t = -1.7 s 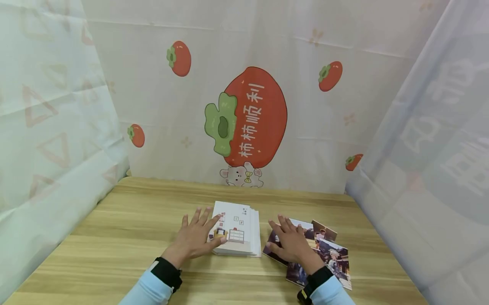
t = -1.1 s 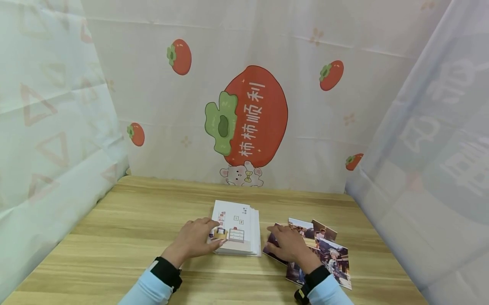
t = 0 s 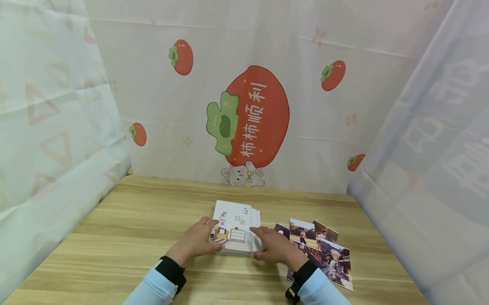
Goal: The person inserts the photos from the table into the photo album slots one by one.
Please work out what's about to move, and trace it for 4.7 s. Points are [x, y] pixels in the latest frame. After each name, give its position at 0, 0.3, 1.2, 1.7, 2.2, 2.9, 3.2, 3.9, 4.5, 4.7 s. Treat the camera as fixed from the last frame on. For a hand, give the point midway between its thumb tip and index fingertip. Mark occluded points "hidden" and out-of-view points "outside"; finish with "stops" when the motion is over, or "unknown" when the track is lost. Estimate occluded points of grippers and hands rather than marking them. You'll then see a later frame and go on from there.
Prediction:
white photo album with illustrated cover: [235, 229] [235, 228] [236, 227] [236, 226] [236, 226] [239, 249] [238, 262] stops
left hand: [217, 235] [219, 234] [214, 232] [215, 231] [218, 230] [220, 254] [216, 267] [224, 277] [225, 279] [229, 286]
right hand: [247, 243] [251, 243] [256, 242] [257, 242] [259, 239] [269, 235] [268, 240] [262, 260] [262, 262] [257, 272]

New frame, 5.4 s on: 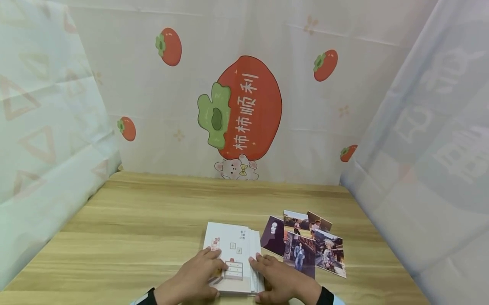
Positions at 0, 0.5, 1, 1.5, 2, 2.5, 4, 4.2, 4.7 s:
white photo album with illustrated cover: [232, 258] [232, 259] [232, 258] [231, 258] [230, 258] [226, 259] [211, 260] stops
left hand: [217, 285] [216, 284] [214, 278] [210, 259] [205, 256] [203, 248] [165, 275] stops

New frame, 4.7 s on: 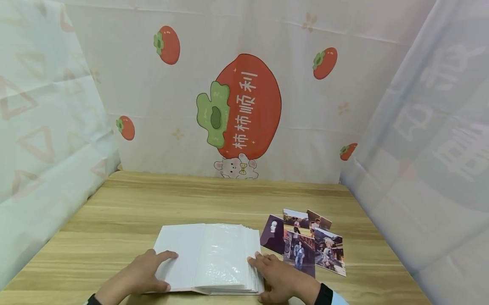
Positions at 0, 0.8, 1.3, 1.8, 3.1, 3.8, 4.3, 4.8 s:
photo of person in blue denim: [300, 254] [300, 254] [300, 254] [299, 255] [298, 252] [284, 228] [259, 211] [241, 204]
left hand: [168, 275] [168, 277] [168, 277] [169, 278] [173, 280] [172, 279] [179, 280] [190, 283]
right hand: [249, 280] [285, 241] [299, 246] [299, 250] [303, 235] [289, 211] [263, 192] [244, 186]

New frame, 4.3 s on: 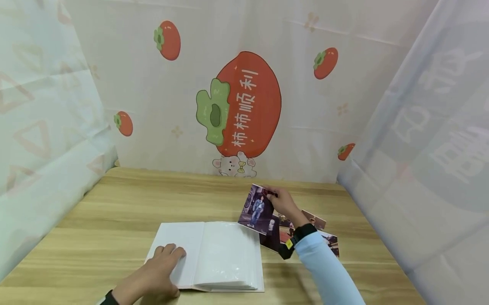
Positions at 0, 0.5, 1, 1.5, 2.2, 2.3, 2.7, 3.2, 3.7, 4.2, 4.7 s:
photo of person in blue denim: [258, 209] [240, 202] [231, 200] [230, 202] [225, 201] [225, 202] [226, 202] [227, 203] [224, 203] [224, 199] [221, 198]
left hand: [177, 278] [188, 281] [195, 279] [195, 281] [194, 281] [194, 282] [198, 280] [203, 275] [203, 278] stops
right hand: [262, 191] [243, 184] [234, 182] [232, 184] [228, 183] [228, 185] [227, 186] [227, 187] [228, 188] [229, 185] [227, 184]

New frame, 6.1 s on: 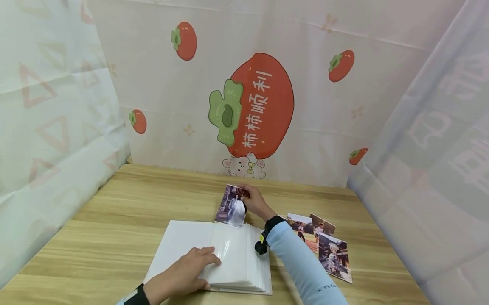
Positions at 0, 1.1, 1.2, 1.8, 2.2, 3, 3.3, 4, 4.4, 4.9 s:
photo of person in blue denim: [232, 206] [233, 216] [233, 218] [232, 227] [231, 237] [231, 244] stops
right hand: [236, 192] [233, 204] [232, 205] [231, 213] [229, 219] [227, 224] [227, 226] [229, 225] [237, 234] [252, 259]

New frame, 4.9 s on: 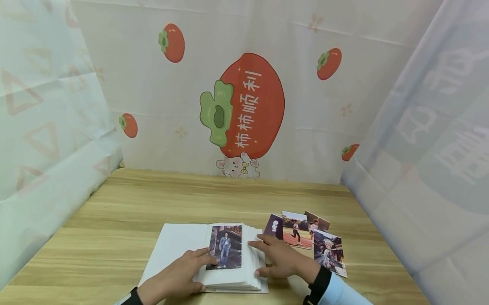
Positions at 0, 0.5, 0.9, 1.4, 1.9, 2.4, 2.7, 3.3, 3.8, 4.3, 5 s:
photo of person in blue denim: [225, 247] [225, 247] [225, 247] [225, 247] [225, 246] [215, 240] hidden hidden hidden hidden hidden
left hand: [208, 279] [209, 279] [209, 279] [212, 277] [211, 275] [204, 259] [198, 259] [187, 256] [169, 250] [158, 261] [161, 269]
right hand: [247, 259] [254, 269] [255, 273] stops

